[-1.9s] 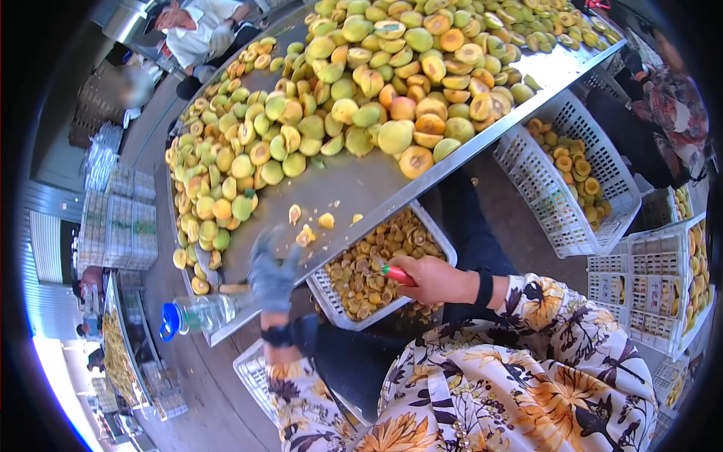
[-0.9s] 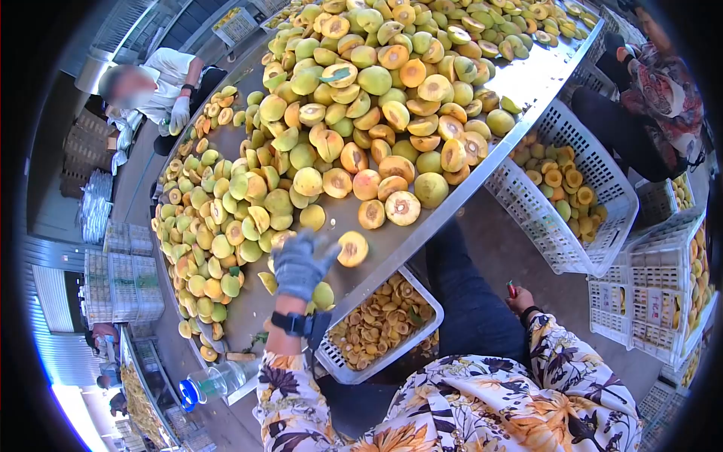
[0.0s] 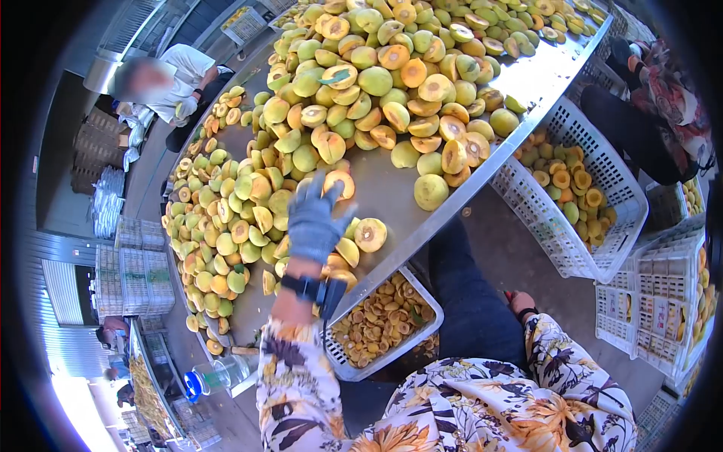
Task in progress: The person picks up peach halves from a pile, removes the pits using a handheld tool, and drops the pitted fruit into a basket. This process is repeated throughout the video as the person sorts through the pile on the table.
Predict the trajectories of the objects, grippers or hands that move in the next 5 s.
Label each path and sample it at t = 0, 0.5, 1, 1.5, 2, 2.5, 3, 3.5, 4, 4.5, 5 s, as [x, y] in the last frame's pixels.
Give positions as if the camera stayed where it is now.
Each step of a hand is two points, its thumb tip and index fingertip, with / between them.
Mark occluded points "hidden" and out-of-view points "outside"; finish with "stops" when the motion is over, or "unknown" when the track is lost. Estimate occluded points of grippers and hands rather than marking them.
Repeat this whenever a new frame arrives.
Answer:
red-handled pitting tool: [508, 296] [524, 307] [514, 302] [518, 301] [523, 300] [483, 293] [367, 366] [372, 367] [370, 359] [359, 362] [369, 342]
large yellow peach half: hidden hidden hidden hidden [271, 245] [320, 320] [333, 359] [342, 369] [332, 354] [332, 363] [321, 357]
small peach piece with pit: hidden hidden hidden hidden [284, 263] [333, 343] [346, 381] [350, 390] [342, 375] [350, 380] [362, 355]
left hand: [354, 210]/[342, 184] [348, 204]/[338, 195] [320, 290]/[316, 280] [319, 239]/[313, 218] [268, 256]/[257, 234] [293, 327]/[304, 303] [320, 370]/[315, 349] [320, 369]/[327, 349] [308, 363]/[315, 342] [328, 368]/[324, 342] [296, 360]/[309, 344]
right hand: [506, 303]/[511, 300] [519, 316]/[525, 312] [509, 311]/[514, 305] [509, 304]/[513, 303] [515, 310]/[519, 303] [485, 309]/[492, 287] [369, 379]/[372, 367] [382, 377]/[381, 368] [366, 373]/[370, 361] [346, 378]/[352, 372] [358, 364]/[361, 345]

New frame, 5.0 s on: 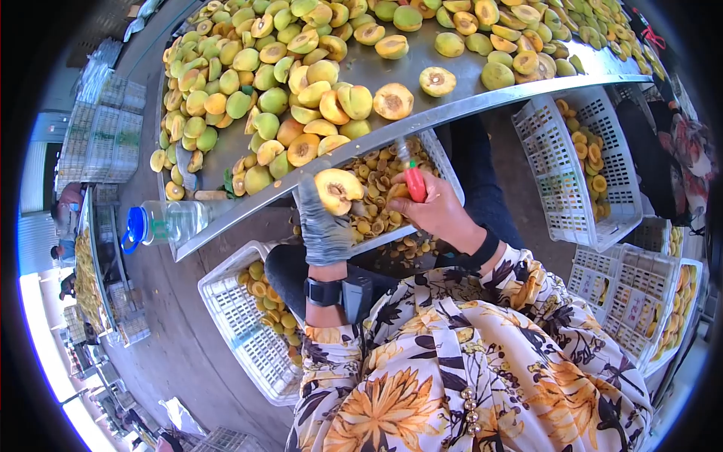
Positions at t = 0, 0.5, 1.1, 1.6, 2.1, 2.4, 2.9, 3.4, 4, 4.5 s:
red-handled pitting tool: [413, 180] [389, 207] [393, 225] [384, 227] [379, 229] [376, 233] [378, 235] [376, 234] [362, 252] [403, 199]
large yellow peach half: [338, 190] [355, 195] [375, 196] [370, 200] [368, 203] [359, 213] [372, 208] [373, 208] [375, 209] [290, 243]
left hand: [306, 182]/[323, 173] [335, 187]/[332, 176] [348, 165]/[375, 174] [353, 174]/[361, 173] [359, 173]/[371, 176] [354, 181]/[368, 186] [358, 179]/[370, 174] [361, 175]/[370, 182] [347, 182]/[372, 181] [254, 231]/[276, 221]
right hand: [390, 206]/[399, 184] [385, 228]/[392, 206] [400, 247]/[397, 228] [389, 244]/[388, 233] [384, 261]/[378, 255] [383, 268]/[377, 259] [385, 268]/[375, 260] [381, 253]/[375, 252] [373, 278]/[360, 269] [399, 222]/[409, 209]

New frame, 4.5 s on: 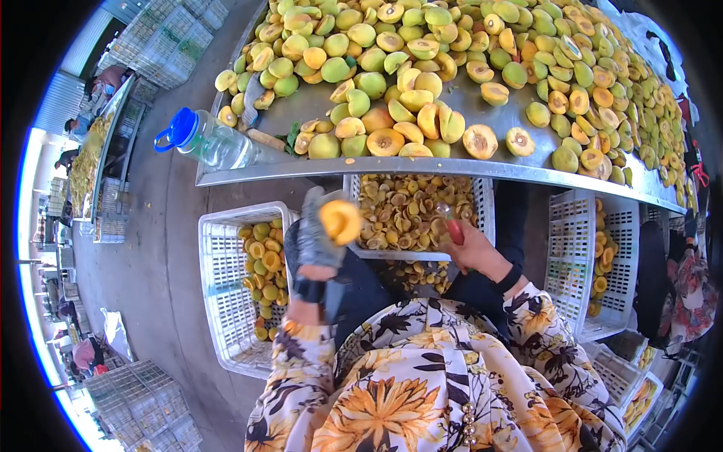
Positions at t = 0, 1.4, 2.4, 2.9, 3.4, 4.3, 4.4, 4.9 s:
red-handled pitting tool: [453, 228] [433, 229] [429, 243] [429, 249] [425, 260] [441, 239] [441, 236] [434, 197]
small yellow peach half: hidden [424, 200] [427, 213] [428, 220] [410, 199] hidden hidden hidden
yellow-green peach half: [324, 147] [324, 147] [324, 147] [324, 147] [324, 147] [329, 147] [322, 144] [398, 206]
left hand: [312, 193]/[334, 194] [410, 180]/[416, 169] [416, 181]/[425, 187] [435, 190]/[439, 196] [389, 174]/[404, 177] [343, 150]/[326, 131] [334, 141]/[319, 123] [359, 149]/[398, 173]
right hand: [442, 247]/[453, 239] [424, 245]/[436, 228] [426, 259]/[433, 245] [427, 268]/[432, 254] [424, 297]/[404, 279] [438, 254]/[447, 232] [437, 252]/[445, 230] [423, 215]/[435, 183]

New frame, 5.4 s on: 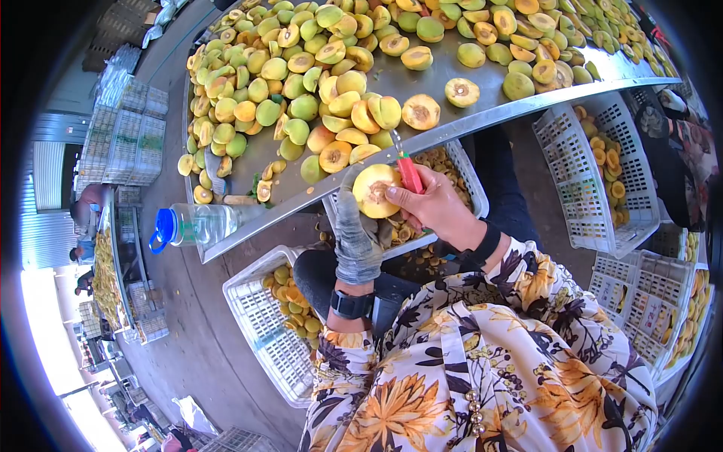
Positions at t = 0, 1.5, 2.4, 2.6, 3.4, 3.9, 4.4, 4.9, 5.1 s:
red-handled pitting tool: [408, 171] [401, 225] [391, 238] [388, 244] [417, 213] [411, 220] [412, 209] [403, 213] [422, 197]
yellow-green peach half: [377, 191] [383, 207] [376, 214] [375, 223] [325, 224] hidden hidden hidden hidden
green-skinned peach half: [313, 169] [313, 169] [313, 169] [313, 169] [313, 169] [313, 169] [295, 170] [368, 195] [368, 201]
left hand: [335, 190]/[356, 169] [365, 186]/[373, 177] [359, 188]/[369, 186] [366, 201]/[380, 198] [293, 215]/[304, 201] [307, 178]/[291, 164] [278, 178]/[286, 156] [326, 182]/[357, 167] [316, 181]/[366, 171]
right hand: [388, 193]/[388, 183] [406, 240]/[406, 227] [399, 250]/[400, 240] [400, 271]/[400, 265] [420, 220]/[421, 208] [412, 239]/[412, 216] [409, 228]/[414, 210] [400, 231]/[408, 219] [413, 216]/[420, 199]

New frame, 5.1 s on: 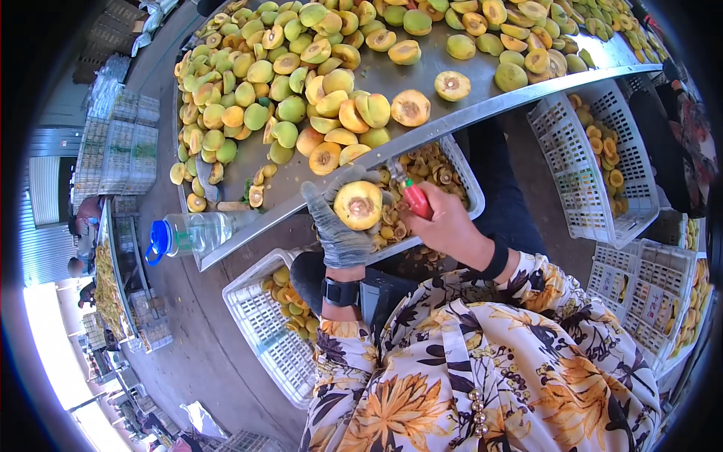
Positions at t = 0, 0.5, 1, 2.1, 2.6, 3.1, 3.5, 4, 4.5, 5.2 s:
red-handled pitting tool: [413, 197] [405, 215] [404, 227] [385, 234] [380, 229] [379, 240] [384, 226] [403, 219] [407, 182] [385, 200]
green-skinned peach half: [358, 205] [368, 201] [384, 205] [371, 212] [358, 209] [366, 216] [324, 213] hidden hidden hidden
orange-fleshed peach half: [324, 158] [324, 158] [324, 158] [324, 158] [324, 158] [324, 158] [324, 158] [324, 158] [316, 156] [352, 183]
left hand: [303, 186]/[355, 172] [311, 182]/[363, 171] [329, 166]/[384, 173] [359, 177]/[369, 178] [324, 186]/[349, 180] [348, 184]/[361, 188] [289, 200]/[312, 192] [275, 218]/[261, 212] [319, 154]/[305, 149] [318, 176]/[331, 163]
right hand: [405, 217]/[412, 199] [404, 234]/[409, 219] [405, 240]/[412, 228] [393, 250]/[393, 238] [390, 242]/[390, 231] [385, 263]/[385, 259] [385, 262]/[371, 254] [407, 237]/[408, 213] [401, 201]/[407, 171] [378, 221]/[390, 202]

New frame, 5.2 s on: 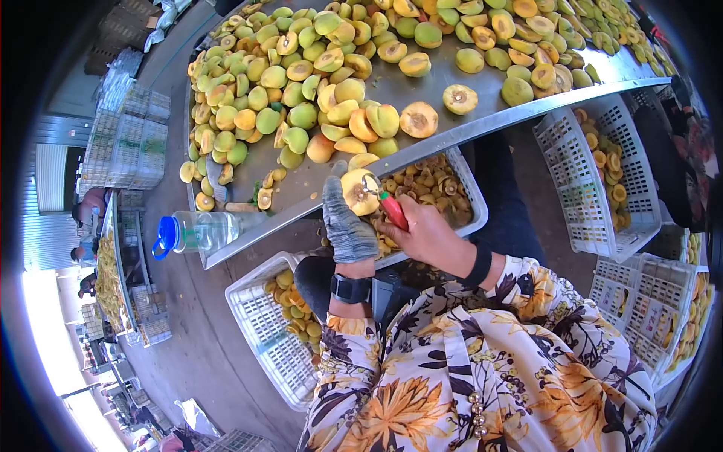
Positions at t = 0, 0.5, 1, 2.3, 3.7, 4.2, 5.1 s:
red-handled pitting tool: [391, 208] [405, 223] [398, 238] [411, 215] [388, 212] [416, 225] [402, 232]
orange-fleshed peach half: [360, 191] [395, 191] [379, 221] [355, 219] hidden hidden hidden
red-blushed peach half: [320, 148] [320, 148] [320, 148] [320, 148] [360, 197] [401, 189] [389, 207]
left hand: [328, 183]/[340, 170] [390, 200]/[374, 178] [398, 220]/[396, 202] [320, 194]/[342, 189] [327, 186]/[348, 178] [405, 190]/[394, 176] [379, 184]/[386, 173]
right hand: [384, 228]/[396, 211] [397, 240]/[405, 226] [400, 257]/[400, 248] [408, 244]/[404, 243] [388, 233]/[392, 212] [409, 248]/[419, 236] [406, 255]/[409, 238]

